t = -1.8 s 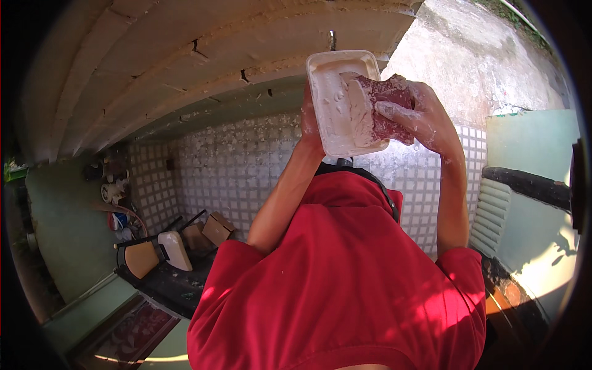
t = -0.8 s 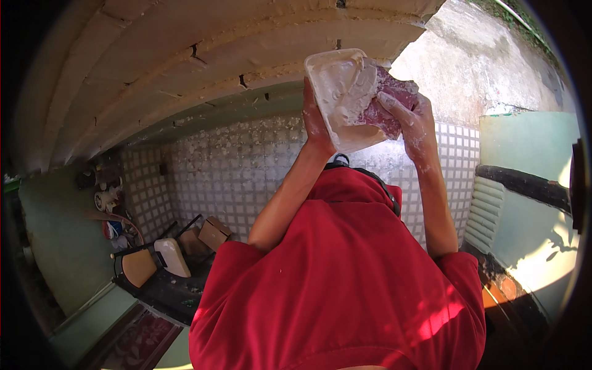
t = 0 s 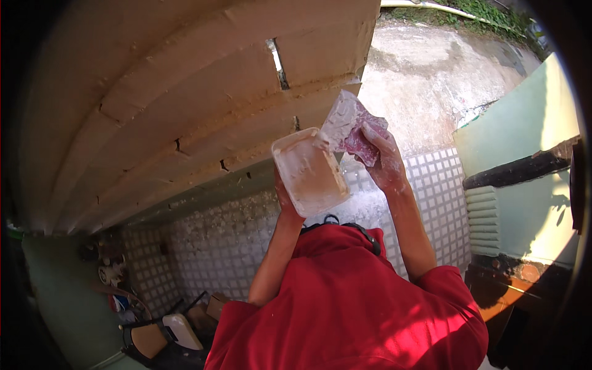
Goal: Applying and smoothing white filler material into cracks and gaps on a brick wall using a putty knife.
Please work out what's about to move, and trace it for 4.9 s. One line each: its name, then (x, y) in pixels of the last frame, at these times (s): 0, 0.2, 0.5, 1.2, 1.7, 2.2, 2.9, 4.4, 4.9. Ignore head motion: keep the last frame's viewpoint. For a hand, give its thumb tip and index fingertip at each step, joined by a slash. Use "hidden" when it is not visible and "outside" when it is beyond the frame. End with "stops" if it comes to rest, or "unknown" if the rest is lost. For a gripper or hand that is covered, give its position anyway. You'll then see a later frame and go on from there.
white rectangular plastic filler tub: (310, 172) (301, 175) (290, 182) (284, 189) (279, 192) (277, 193) (270, 197) (268, 196) (265, 201)
flat dark red putty scraper: (352, 127) (361, 96) (354, 85) (346, 53) (349, 74) (356, 80) (343, 55) (329, 77) (335, 69)
left hand: (273, 169)/(292, 152) (268, 174)/(286, 157) (258, 186)/(272, 167) (253, 194)/(265, 175) (248, 197)/(260, 177) (247, 198)/(259, 177) (242, 204)/(250, 183) (238, 202)/(248, 182) (237, 207)/(247, 188)
right hand: (367, 127)/(355, 124) (374, 101)/(365, 93) (356, 84)/(352, 80) (347, 46)/(346, 45) (346, 70)/(342, 70) (353, 80)/(349, 78) (351, 73)/(342, 53) (331, 96)/(326, 74) (338, 79)/(334, 62)

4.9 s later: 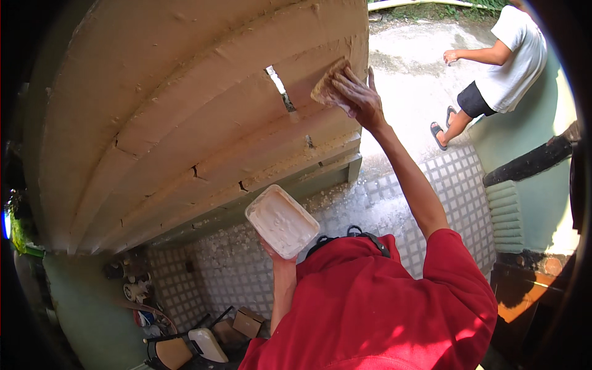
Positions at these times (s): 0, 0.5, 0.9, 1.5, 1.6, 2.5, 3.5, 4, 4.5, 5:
white rectangular plastic filler tub: (282, 221) (282, 217) (282, 213) (278, 218) (275, 220) (268, 230) stops
flat dark red putty scraper: (335, 86) (338, 70) (339, 70) (348, 78) (328, 83) (317, 97) (322, 86) (321, 94) (340, 72) (353, 63)
right hand: (339, 96)/(333, 80) (339, 83)/(339, 62) (343, 86)/(337, 61) (343, 89)/(344, 70) (329, 103)/(328, 80) (318, 116)/(313, 90) (317, 98)/(311, 79) (320, 109)/(310, 92) (338, 85)/(337, 68) (350, 74)/(351, 56)

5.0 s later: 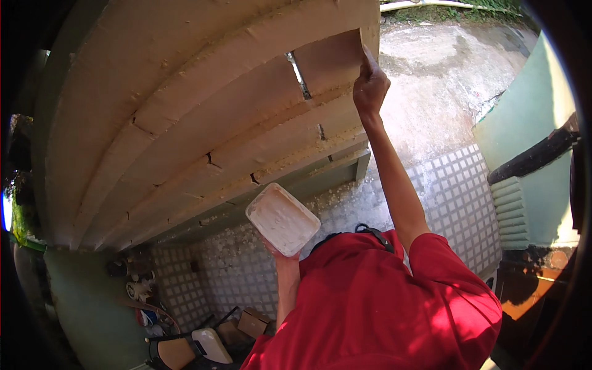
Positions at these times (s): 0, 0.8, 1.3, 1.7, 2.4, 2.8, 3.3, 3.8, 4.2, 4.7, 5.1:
white rectangular plastic filler tub: (283, 219) (283, 215) (280, 218) (278, 224) (303, 197) (310, 203) (290, 219) (281, 221) (281, 218) (280, 222) (284, 216)
flat dark red putty scraper: (364, 54) (313, 72) (319, 71) (346, 60) (337, 145) (360, 115) (323, 62) (320, 65) (328, 94) (326, 88) (353, 94)
left hand: (255, 225)/(264, 205) (259, 225)/(267, 205) (256, 224)/(266, 205) (254, 234)/(265, 213) (267, 205)/(281, 185) (280, 207)/(294, 187) (262, 224)/(273, 203) (255, 228)/(266, 208) (255, 222)/(264, 204) (254, 229)/(262, 212) (258, 223)/(269, 203)
right hand: (362, 64)/(362, 47) (325, 86)/(315, 66) (323, 87)/(315, 65) (345, 77)/(343, 53) (349, 140)/(341, 135) (371, 122)/(363, 112) (328, 78)/(314, 65) (324, 82)/(311, 65) (339, 106)/(323, 92) (332, 101)/(319, 86) (356, 91)/(355, 82)

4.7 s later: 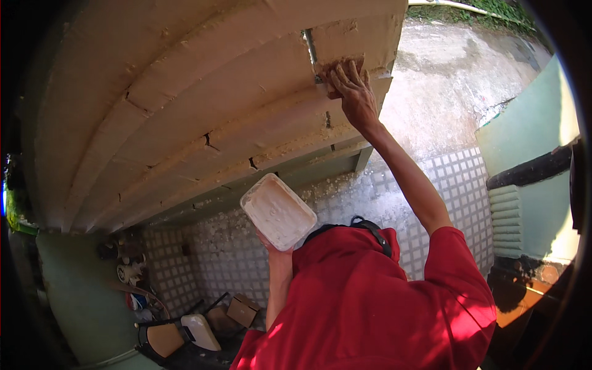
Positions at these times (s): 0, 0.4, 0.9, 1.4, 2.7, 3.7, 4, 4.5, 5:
white rectangular plastic filler tub: (278, 212) (284, 205) (275, 206) (269, 207) (259, 213) (266, 205) (264, 206) (265, 207) (271, 207)
flat dark red putty scraper: (339, 75) (367, 84) (350, 57) (356, 51) (372, 43) (391, 51) (331, 76) (322, 86) (351, 101)
left hand: (251, 218)/(261, 200) (256, 211)/(269, 191) (248, 210)/(260, 191) (244, 213)/(258, 194) (234, 217)/(245, 200) (241, 207)/(252, 191) (241, 206)/(252, 190) (243, 210)/(253, 193) (247, 209)/(256, 192)
right hand: (344, 89)/(332, 72) (371, 82)/(370, 72) (341, 48)/(342, 46) (372, 50)/(373, 33) (367, 45)/(370, 31) (393, 57)/(391, 41) (336, 86)/(329, 67) (326, 96)/(322, 80) (361, 102)/(355, 100)

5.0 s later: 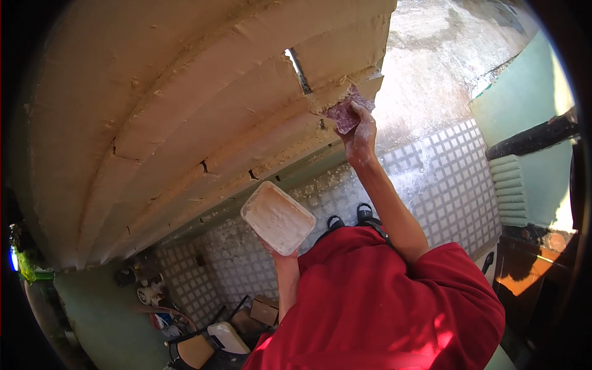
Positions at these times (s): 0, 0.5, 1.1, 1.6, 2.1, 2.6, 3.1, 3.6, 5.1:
white rectangular plastic filler tub: (278, 218) (276, 214) (275, 214) (273, 221) (273, 225) (276, 223) (269, 227) (269, 226) (268, 231)
flat dark red putty scraper: (342, 105) (327, 102) (326, 108) (305, 97) (308, 92) (354, 75) (330, 77) (325, 76) (295, 81)
left hand: (255, 225)/(261, 206) (252, 222)/(259, 203) (250, 221)/(259, 202) (251, 227)/(261, 208) (251, 230)/(261, 211) (252, 229)/(260, 210) (246, 232)/(254, 214) stops
right hand: (353, 105)/(346, 103) (323, 95)/(315, 101) (318, 106)/(310, 110) (304, 98)/(296, 100) (304, 82)/(295, 87) (348, 91)/(346, 91) (326, 95)/(329, 96) (322, 96)/(325, 77) (298, 98)/(297, 74)

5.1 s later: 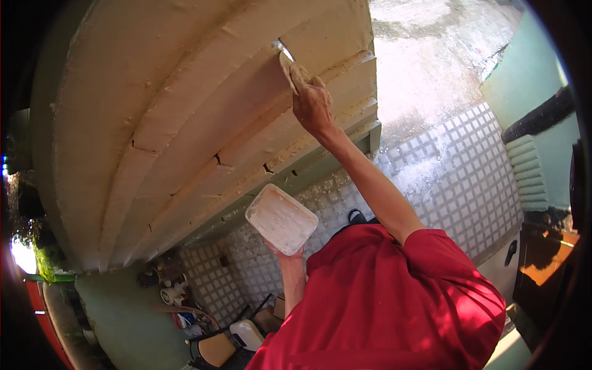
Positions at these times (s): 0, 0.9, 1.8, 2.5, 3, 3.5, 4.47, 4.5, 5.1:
white rectangular plastic filler tub: (281, 219) (286, 227) (298, 234) (265, 237) (265, 227) (268, 240) (262, 240) (263, 240) (257, 233)
flat dark red putty scraper: (291, 73) (328, 69) (312, 114) (285, 100) (288, 91) (253, 80) (298, 76) (295, 77) (279, 87)
left hand: (259, 225)/(267, 207) (262, 234)/(269, 213) (276, 245)/(280, 225) (246, 247)/(251, 229) (245, 239)/(250, 220) (249, 256)/(252, 237) (243, 249)/(247, 230) (243, 248)/(247, 229) (238, 237)/(245, 218)
right hand: (296, 88)/(293, 66) (325, 77)/(320, 57) (318, 109)/(313, 116) (288, 87)/(282, 97) (288, 75)/(281, 82) (259, 75)/(253, 77) (298, 91)/(293, 78) (297, 89)/(293, 70) (282, 103)/(276, 81)

